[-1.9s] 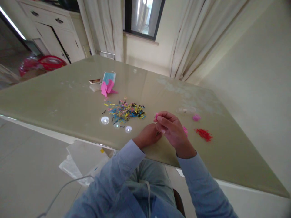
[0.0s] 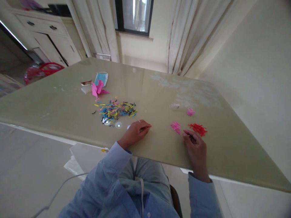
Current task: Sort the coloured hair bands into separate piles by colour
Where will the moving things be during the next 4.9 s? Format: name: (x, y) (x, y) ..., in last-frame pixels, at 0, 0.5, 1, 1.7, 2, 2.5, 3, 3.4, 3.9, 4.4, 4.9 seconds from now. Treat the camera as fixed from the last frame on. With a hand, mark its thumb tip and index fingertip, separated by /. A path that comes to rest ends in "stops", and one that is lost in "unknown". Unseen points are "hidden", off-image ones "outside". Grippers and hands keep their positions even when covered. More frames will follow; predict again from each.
pink hair band: hidden hidden hidden (113, 103) (114, 102) (113, 101) (129, 117) (153, 125) (170, 124) (175, 123) hidden
left hand: (148, 128)/(151, 128) (111, 104)/(113, 102) (113, 105)/(113, 105) (111, 103)/(111, 104) (113, 104)/(113, 102) (112, 104)/(113, 103) (129, 119)/(126, 118) (152, 126)/(149, 126) (168, 123)/(165, 122) (174, 124)/(176, 119) (142, 125)/(144, 126)
right hand: (183, 133)/(182, 132) (180, 136)/(178, 134) stops

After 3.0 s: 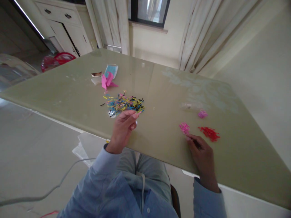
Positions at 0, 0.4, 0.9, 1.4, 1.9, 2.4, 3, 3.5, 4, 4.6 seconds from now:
pink hair band: (139, 113) (163, 124) (181, 125) (186, 124) hidden hidden hidden hidden hidden hidden
pink hair band: hidden hidden hidden hidden hidden hidden hidden (131, 94) (135, 94) (156, 123)
left hand: (138, 115)/(135, 114) (162, 125)/(159, 124) (180, 124)/(176, 122) (185, 126)/(186, 120) (150, 123)/(152, 123) (147, 125)/(150, 125) (146, 123)/(151, 122) stops
right hand: (188, 138)/(186, 137) (189, 138)/(186, 137) (189, 139)/(185, 137) (189, 138)/(185, 136) (189, 138)/(186, 137) (159, 118)/(156, 115) (131, 97)/(130, 97) (132, 94)/(131, 96) (134, 95)/(134, 94) (154, 121)/(152, 122)

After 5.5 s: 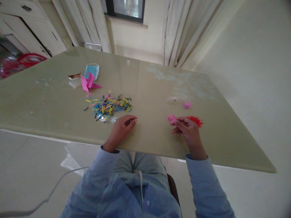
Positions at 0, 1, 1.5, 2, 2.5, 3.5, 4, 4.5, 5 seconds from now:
pink hair band: hidden hidden hidden (91, 106) (86, 106) (150, 126) (163, 122) (170, 119) hidden
left hand: (136, 120)/(137, 120) (133, 118)/(134, 118) (94, 106)/(95, 104) (90, 106)/(92, 105) (86, 106)/(88, 107) (155, 132)/(152, 131) (166, 121)/(162, 129) (169, 119)/(168, 121) (155, 121)/(157, 120)
right hand: (174, 120)/(174, 121) (179, 135)/(175, 133) (180, 133)/(178, 132) (179, 133)/(178, 132) (179, 133)/(178, 132) stops

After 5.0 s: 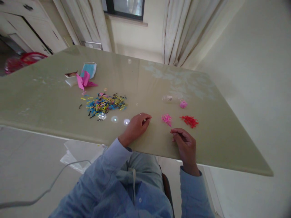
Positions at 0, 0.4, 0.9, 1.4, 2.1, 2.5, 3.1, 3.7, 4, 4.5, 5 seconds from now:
pink hair band: hidden hidden hidden (106, 103) (116, 102) (139, 118) (176, 120) (173, 124) hidden hidden hidden
left hand: (148, 120)/(151, 119) (129, 121)/(132, 120) (129, 122)/(133, 121) (129, 121)/(130, 124) (128, 122)/(132, 123) (129, 121)/(132, 120) (129, 120)/(131, 120) (128, 120)/(131, 120) (119, 116)/(121, 115) (100, 99)/(103, 97) (100, 99)/(102, 100)
right hand: (174, 133)/(172, 131) (166, 129)/(164, 128) (112, 101)/(114, 101) (107, 102)/(107, 105) (115, 105)/(118, 106) (140, 122)/(138, 126) (176, 123)/(175, 124) (174, 125)/(174, 124) (171, 129)/(170, 130) stops

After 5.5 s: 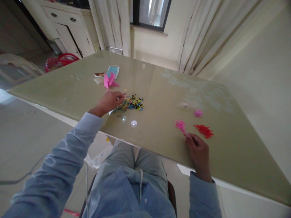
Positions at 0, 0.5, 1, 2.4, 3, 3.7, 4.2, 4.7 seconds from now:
pink hair band: (125, 96) (140, 109) (154, 117) hidden hidden hidden hidden hidden
left hand: (123, 99)/(124, 100) (140, 113)/(139, 112) (153, 119)/(152, 118) (160, 125)/(163, 125) (156, 124)/(159, 126) stops
right hand: (186, 134)/(185, 138) (187, 135)/(185, 138) (187, 134)/(185, 139) (186, 134)/(184, 138) (156, 116)/(154, 116) (130, 99)/(128, 100) (129, 100)/(131, 103) (131, 96)/(131, 98)

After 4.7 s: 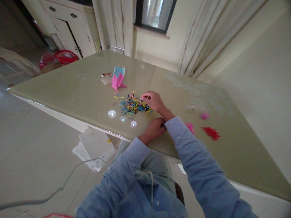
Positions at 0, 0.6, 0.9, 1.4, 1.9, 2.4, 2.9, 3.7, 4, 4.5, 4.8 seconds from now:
pink hair band: (141, 99) (177, 117) (183, 125) (190, 126) (195, 131) hidden hidden hidden hidden hidden hidden
left hand: (165, 126)/(168, 127) (167, 126)/(169, 126) (167, 126)/(169, 126) (167, 125)/(169, 126) (167, 126)/(169, 126) (166, 126)/(168, 126) (140, 113)/(142, 113) (129, 107)/(129, 107) (129, 106)/(129, 106) (128, 106)/(128, 106) (133, 108)/(132, 107)
right hand: (142, 98)/(141, 100) (180, 116)/(179, 116) (185, 124)/(182, 126) (191, 128)/(187, 131) (197, 130)/(196, 131) (197, 135)/(194, 137) (195, 136)/(192, 138) stops

